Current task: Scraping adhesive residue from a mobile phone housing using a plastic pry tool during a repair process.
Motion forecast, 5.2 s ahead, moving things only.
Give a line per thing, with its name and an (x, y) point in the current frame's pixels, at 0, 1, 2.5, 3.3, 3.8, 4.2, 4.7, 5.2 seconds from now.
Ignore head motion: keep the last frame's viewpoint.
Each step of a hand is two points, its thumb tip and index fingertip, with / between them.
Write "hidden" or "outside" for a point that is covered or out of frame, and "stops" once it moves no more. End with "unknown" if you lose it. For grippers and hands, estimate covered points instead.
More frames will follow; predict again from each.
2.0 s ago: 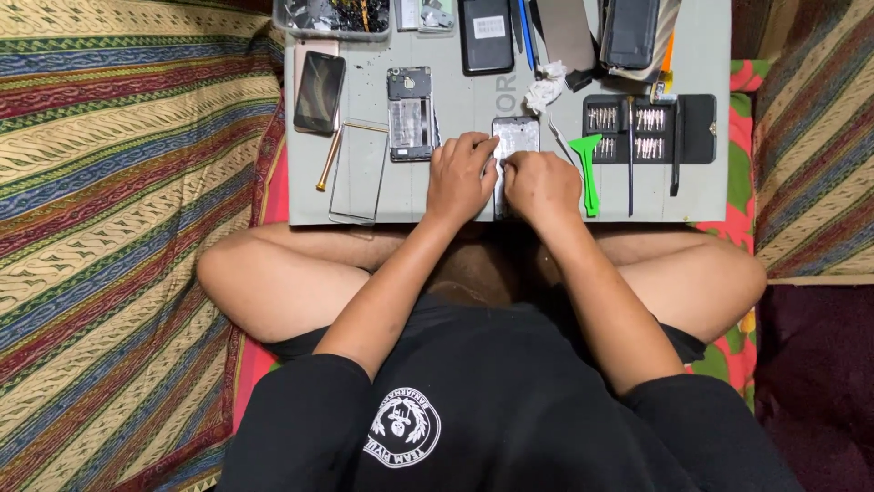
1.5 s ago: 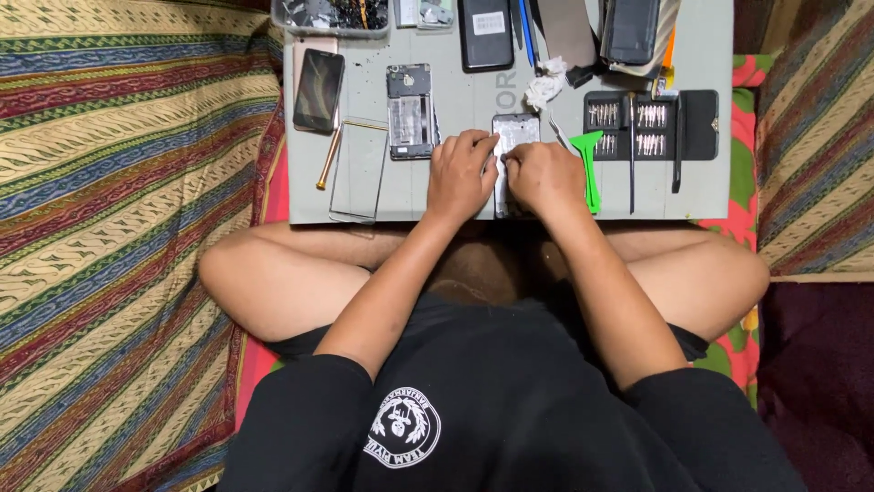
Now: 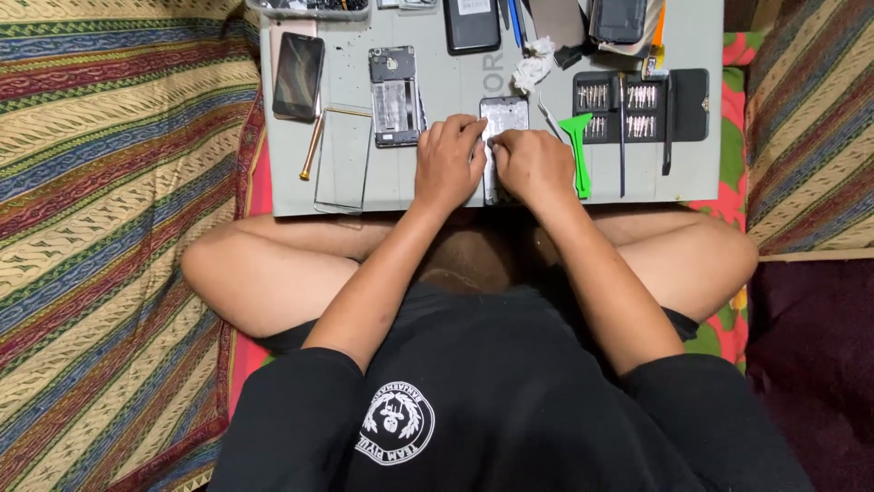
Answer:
thin flat pry tool: (497, 144) (500, 121) (500, 144) (534, 152) (547, 151) (523, 171) (507, 164) (505, 161)
left hand: (482, 143)/(485, 125) (482, 140)/(484, 122) (482, 141)/(484, 123) (506, 134)/(514, 128) (472, 60)/(491, 87) (492, 170)/(492, 114) (488, 188)/(492, 114) (486, 188)/(491, 114)
right hand: (504, 147)/(498, 148) (505, 125)/(501, 118) (506, 145)/(504, 148) (519, 151)/(531, 137) (533, 151)/(550, 129) (526, 177)/(522, 165) (514, 171)/(508, 161) (514, 167)/(507, 160)

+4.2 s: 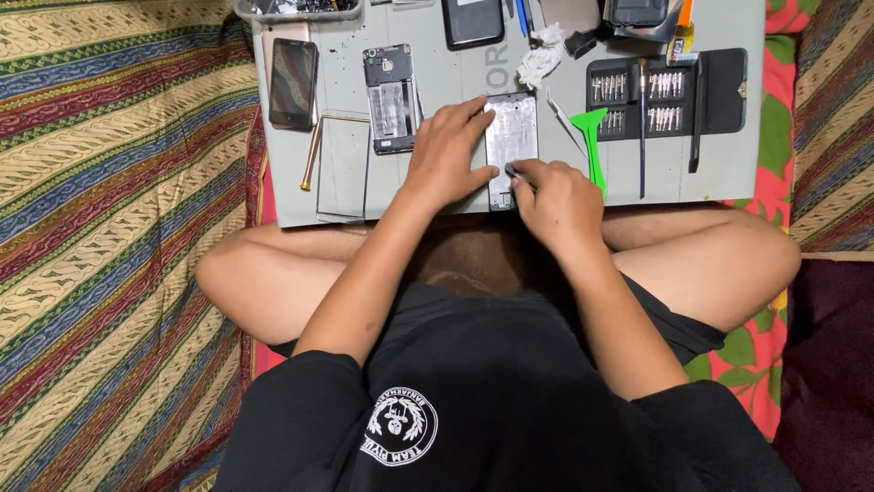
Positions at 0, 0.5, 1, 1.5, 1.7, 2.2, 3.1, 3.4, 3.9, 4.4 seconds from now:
thin flat pry tool: (519, 175) (502, 168) (501, 164) (500, 164) (500, 162) (501, 159) (500, 152) (498, 148) (499, 145) (499, 126)
left hand: (489, 172)/(488, 113) (486, 190)/(488, 112) stops
right hand: (522, 183)/(519, 169) (510, 176)/(505, 164) (509, 171)/(504, 163) (509, 169)/(505, 163) (510, 169)/(506, 161) (509, 166)/(505, 158) (508, 158)/(504, 152) (505, 155)/(503, 150) (505, 151)/(504, 145) (503, 136)/(500, 125)

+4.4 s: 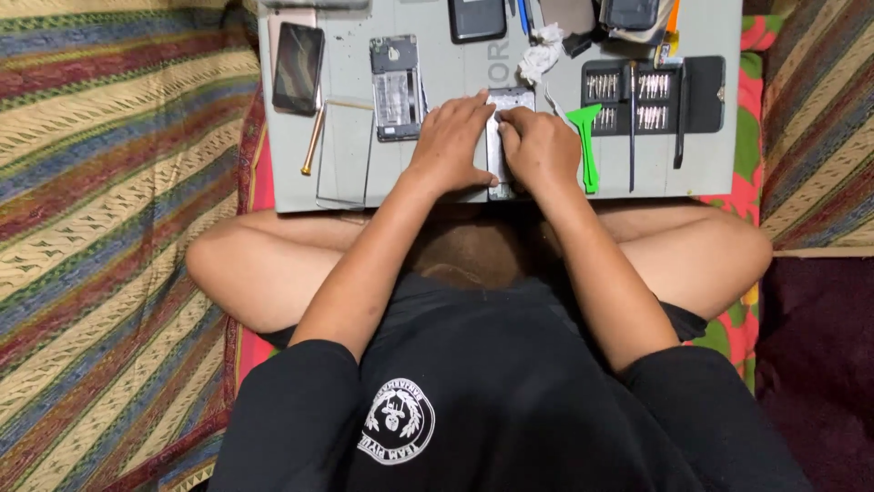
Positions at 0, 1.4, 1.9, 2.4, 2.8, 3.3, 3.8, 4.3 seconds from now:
thin flat pry tool: (503, 120) (506, 142) (505, 135) (503, 134) (504, 143) (551, 133) (542, 151) (576, 128)
left hand: (493, 181)/(491, 106) (486, 178)/(492, 91) (485, 176)/(490, 88) (485, 178)/(486, 89) (486, 176)/(487, 88) (490, 164)/(491, 96) (489, 83)/(480, 64) (517, 187)/(501, 136)
right hand: (507, 129)/(504, 119) (513, 147)/(516, 143) (512, 141)/(516, 138) (510, 140)/(514, 136) (512, 147)/(518, 145) (546, 144)/(551, 121) (538, 159)/(544, 147) (558, 131)/(568, 126)

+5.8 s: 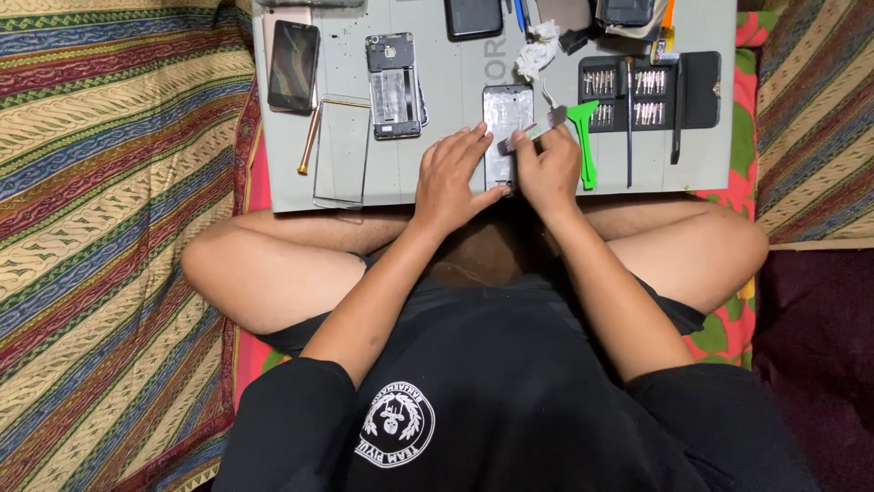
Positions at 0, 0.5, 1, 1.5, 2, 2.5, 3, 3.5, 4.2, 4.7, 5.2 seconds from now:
thin flat pry tool: (537, 130) (586, 137) (575, 143) (528, 175) (516, 163) stops
right hand: (518, 141)/(532, 153) (567, 140)/(580, 140) (559, 147)/(566, 143) (509, 171)/(517, 165) (497, 162)/(502, 145) (501, 161)/(501, 146) stops

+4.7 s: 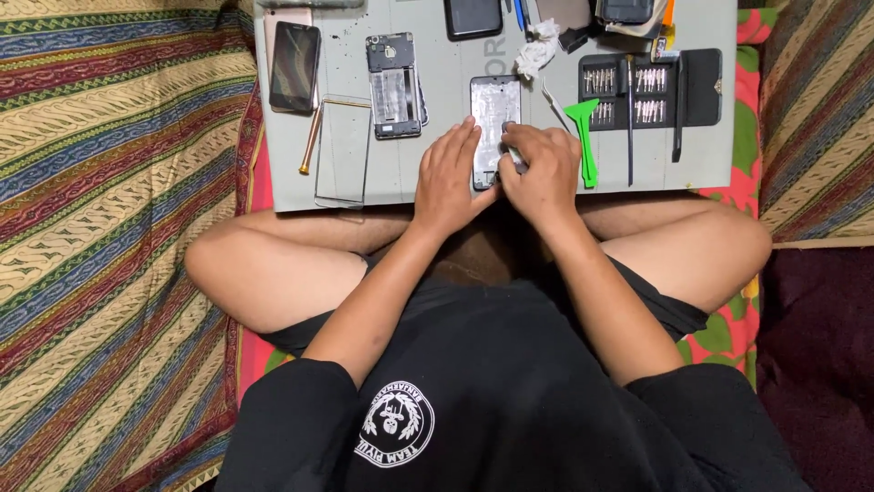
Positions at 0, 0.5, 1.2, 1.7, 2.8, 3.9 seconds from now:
thin flat pry tool: (515, 156) (515, 157) (516, 151) (515, 151) (525, 150) (559, 155)
left hand: (498, 187)/(478, 129) (498, 185)/(477, 129) (497, 190)/(478, 132) (495, 189)/(478, 131) (502, 188)/(478, 131) (515, 127)/(504, 88)
right hand: (507, 157)/(503, 141) (507, 159)/(503, 143) (508, 152)/(504, 137) (507, 153)/(504, 137) (513, 152)/(507, 136) (585, 129)/(565, 117)

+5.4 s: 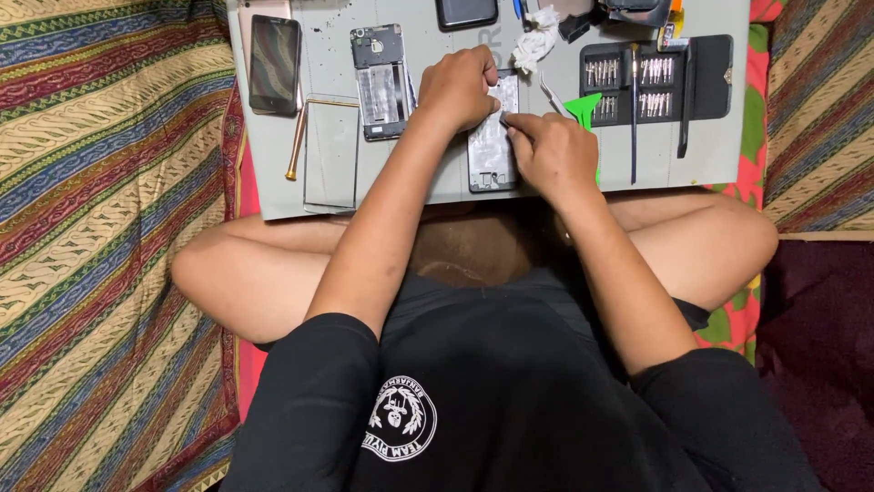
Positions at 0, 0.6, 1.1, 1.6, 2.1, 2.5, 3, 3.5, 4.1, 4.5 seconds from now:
thin flat pry tool: (518, 128) (516, 126) (526, 130) (535, 139) (540, 134) (542, 130) (524, 137) (515, 122) (513, 118) (515, 125)
left hand: (487, 105)/(487, 85) (485, 105)/(486, 85) (484, 82)/(491, 81) (503, 80)/(505, 92) (507, 74)/(501, 78) (507, 111)/(492, 75) (479, 95)/(492, 76) (489, 103)/(491, 77) stops
right hand: (518, 131)/(514, 120) (517, 129)/(513, 120) (520, 129)/(516, 112) (523, 132)/(526, 109) (529, 133)/(545, 108) (529, 131)/(546, 104) (523, 139)/(521, 124) stops

